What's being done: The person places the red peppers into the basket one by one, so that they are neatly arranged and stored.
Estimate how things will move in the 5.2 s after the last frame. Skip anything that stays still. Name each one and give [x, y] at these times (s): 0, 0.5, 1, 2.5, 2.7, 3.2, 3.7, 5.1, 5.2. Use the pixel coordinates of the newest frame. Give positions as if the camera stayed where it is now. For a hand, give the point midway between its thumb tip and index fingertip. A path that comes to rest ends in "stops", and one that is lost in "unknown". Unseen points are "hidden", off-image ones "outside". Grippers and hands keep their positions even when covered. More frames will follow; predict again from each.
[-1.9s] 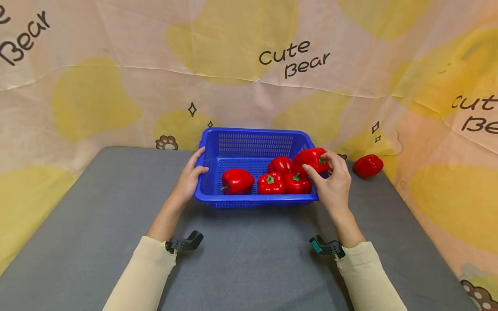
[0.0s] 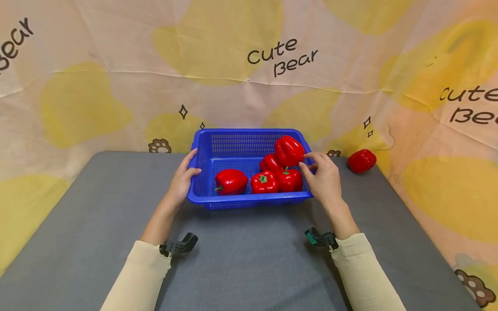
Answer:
red bell pepper: [289, 151] [288, 151] [282, 157] [276, 163] stops
red bell pepper: [361, 161] [361, 161] [361, 161] [361, 161] [361, 161] [358, 159] [354, 165] [283, 138] [279, 138]
right hand: [300, 161] [285, 147] [278, 153] [349, 148] [359, 149] [355, 154] [353, 159] [293, 127] [291, 128]

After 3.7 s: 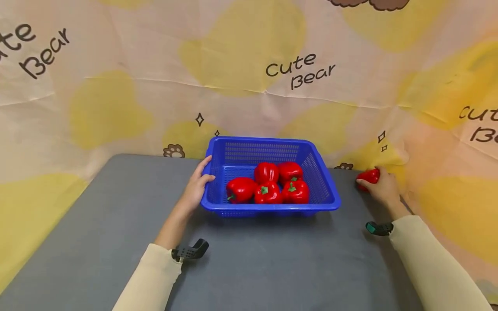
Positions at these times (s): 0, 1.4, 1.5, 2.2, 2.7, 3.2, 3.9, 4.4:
red bell pepper: [369, 179] [306, 153] [302, 153] [282, 164] [285, 166] [283, 167] [276, 169] [271, 171]
right hand: [366, 172] [310, 139] [308, 141] [284, 154] [281, 157] [279, 157] [272, 165] [267, 164]

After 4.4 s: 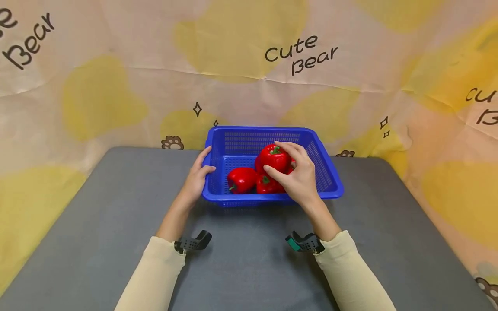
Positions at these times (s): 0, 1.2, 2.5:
red bell pepper: [273, 162] [238, 149] [238, 162]
right hand: [268, 154] [233, 149] [232, 163]

